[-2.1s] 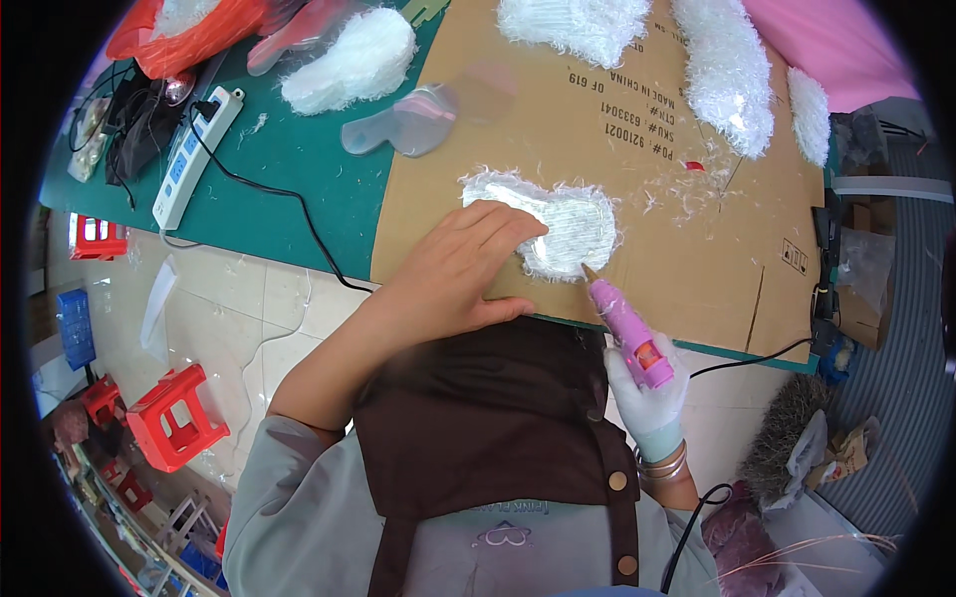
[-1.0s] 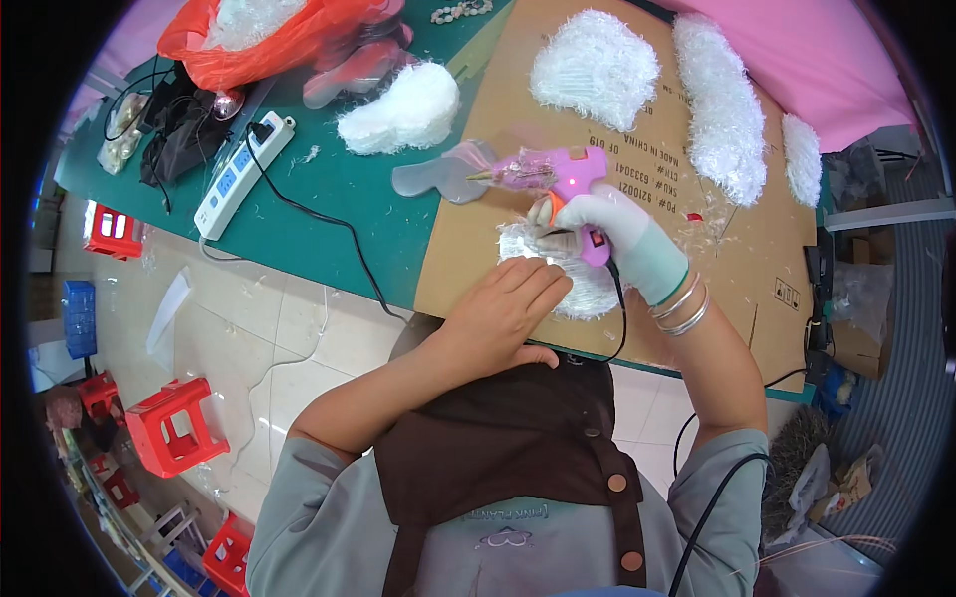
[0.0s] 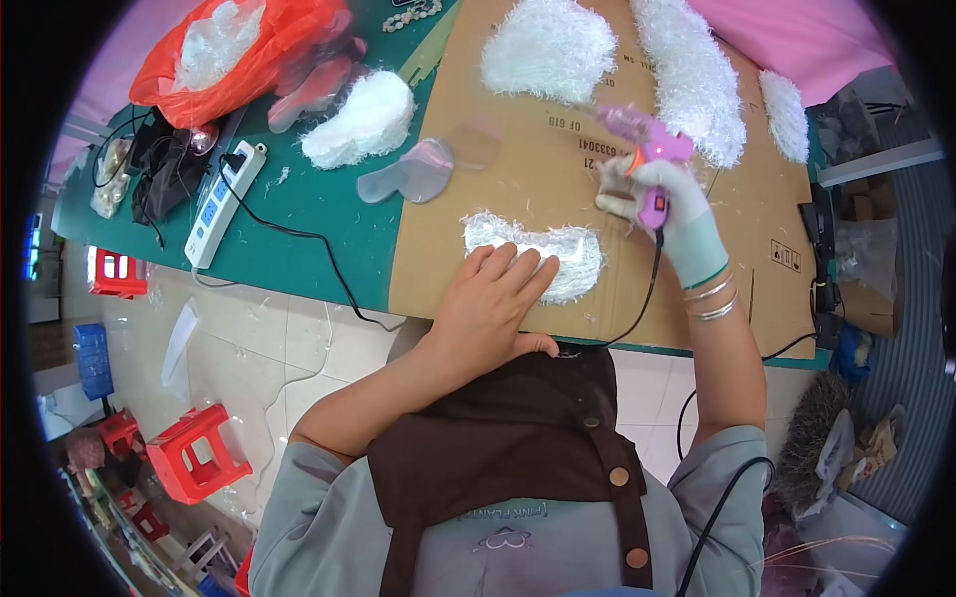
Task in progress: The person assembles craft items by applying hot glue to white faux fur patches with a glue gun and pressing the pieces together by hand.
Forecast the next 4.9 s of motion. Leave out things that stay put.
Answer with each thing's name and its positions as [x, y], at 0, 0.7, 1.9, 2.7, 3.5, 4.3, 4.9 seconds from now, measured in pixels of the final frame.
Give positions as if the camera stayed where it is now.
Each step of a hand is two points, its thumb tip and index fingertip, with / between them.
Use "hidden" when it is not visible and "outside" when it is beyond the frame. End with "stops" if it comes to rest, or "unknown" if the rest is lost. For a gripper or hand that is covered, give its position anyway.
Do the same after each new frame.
pink hot glue gun: [651, 143] [609, 179] [632, 247] [596, 251] [641, 173] [658, 264] [557, 293]
white faux fur patch: [533, 255] [529, 256] [521, 256] [507, 248] [528, 252] [501, 258] [503, 260]
left hand: [554, 351]/[550, 261] [548, 351]/[548, 260] [545, 351]/[550, 261] [540, 341]/[544, 245] [516, 317]/[512, 264] [514, 357]/[507, 317] [512, 340]/[492, 283]
right hand: [643, 169]/[621, 167] [609, 218]/[579, 215] [618, 295]/[596, 274] [579, 304]/[561, 274] [619, 215]/[603, 185] [636, 294]/[635, 265] [546, 318]/[561, 293]

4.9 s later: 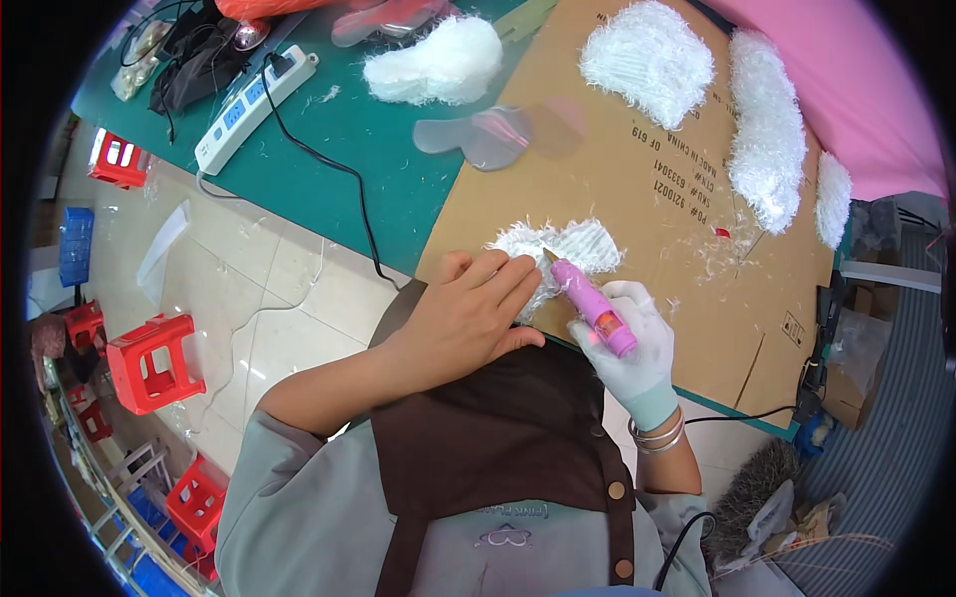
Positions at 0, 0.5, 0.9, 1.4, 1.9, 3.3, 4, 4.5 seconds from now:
pink hot glue gun: [593, 306] [600, 308] [614, 299] [616, 299] [628, 297] [653, 333] [653, 334] [683, 236]
left hand: [535, 340]/[533, 277] [535, 334]/[534, 277] [534, 331]/[533, 277] [535, 330]/[534, 278] stops
right hand: [575, 327]/[598, 308] [585, 327]/[610, 315] [594, 320]/[621, 311] [595, 316]/[621, 303] [611, 314]/[631, 311] [629, 344]/[644, 337] [626, 348]/[640, 336] [648, 260]/[639, 227]

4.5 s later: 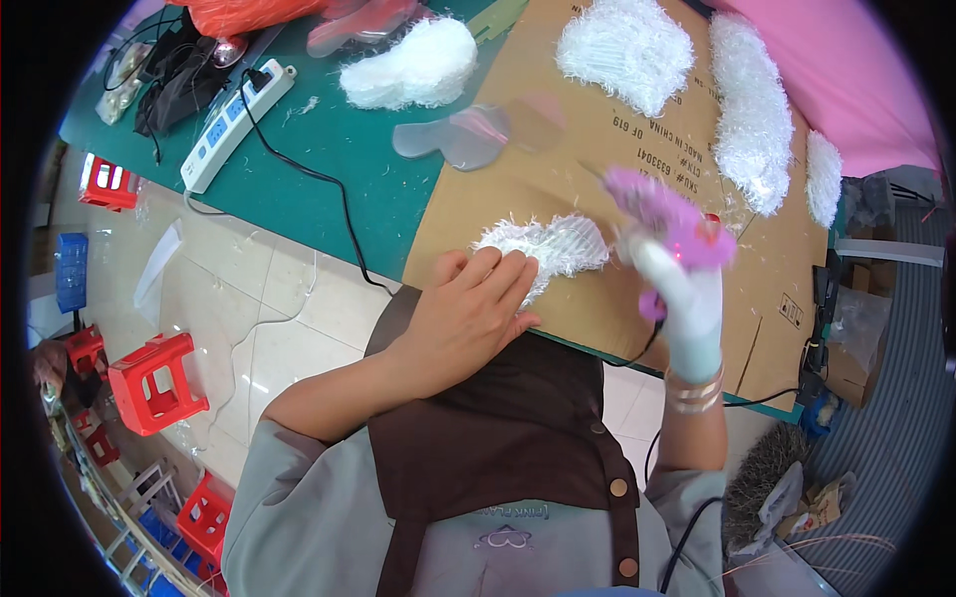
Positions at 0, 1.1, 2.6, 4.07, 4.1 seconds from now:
pink hot glue gun: [671, 224] [607, 126] [623, 181] [616, 317] [616, 317]
left hand: [528, 320]/[531, 265] [540, 318]/[537, 268] [553, 309]/[544, 274] [547, 305]/[552, 258] [547, 305]/[552, 258]
right hand: [636, 250]/[626, 217] [582, 149]/[563, 162] [595, 208]/[582, 202] [593, 333]/[614, 323] [594, 333]/[615, 323]

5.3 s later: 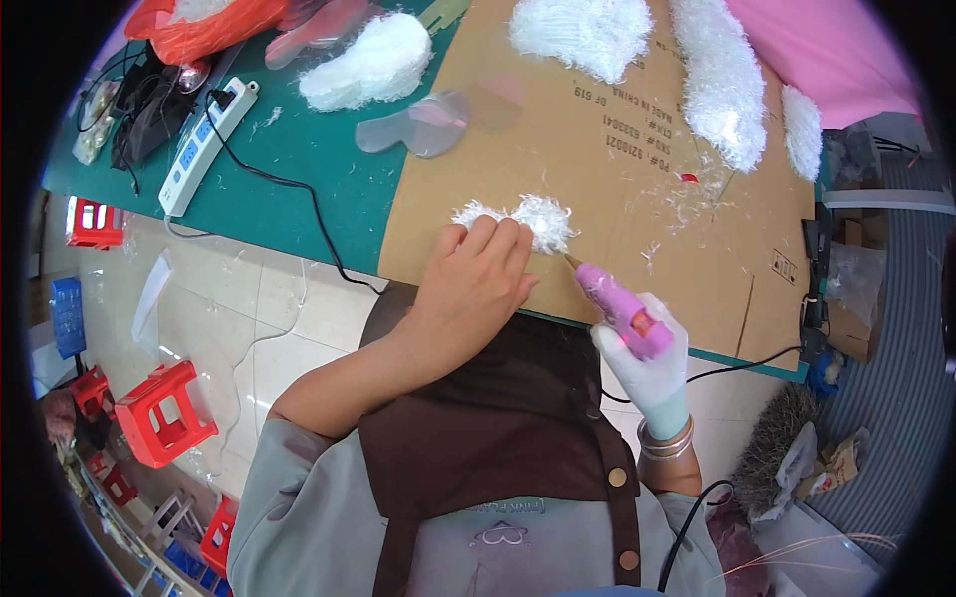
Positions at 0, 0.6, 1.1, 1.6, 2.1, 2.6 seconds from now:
pink hot glue gun: [623, 312] [720, 265] [705, 268] [683, 252] [680, 245] hidden
white faux fur patch: [509, 230] [499, 256] stops
left hand: [526, 279]/[520, 245] [475, 152]/[474, 141] [442, 9]/[426, 5] [437, 11]/[419, 8] outside unknown
right hand: [597, 327]/[610, 312] [716, 282]/[693, 272] [694, 285]/[677, 272] [665, 266]/[657, 259] [658, 254]/[658, 239] [642, 236]/[678, 201]

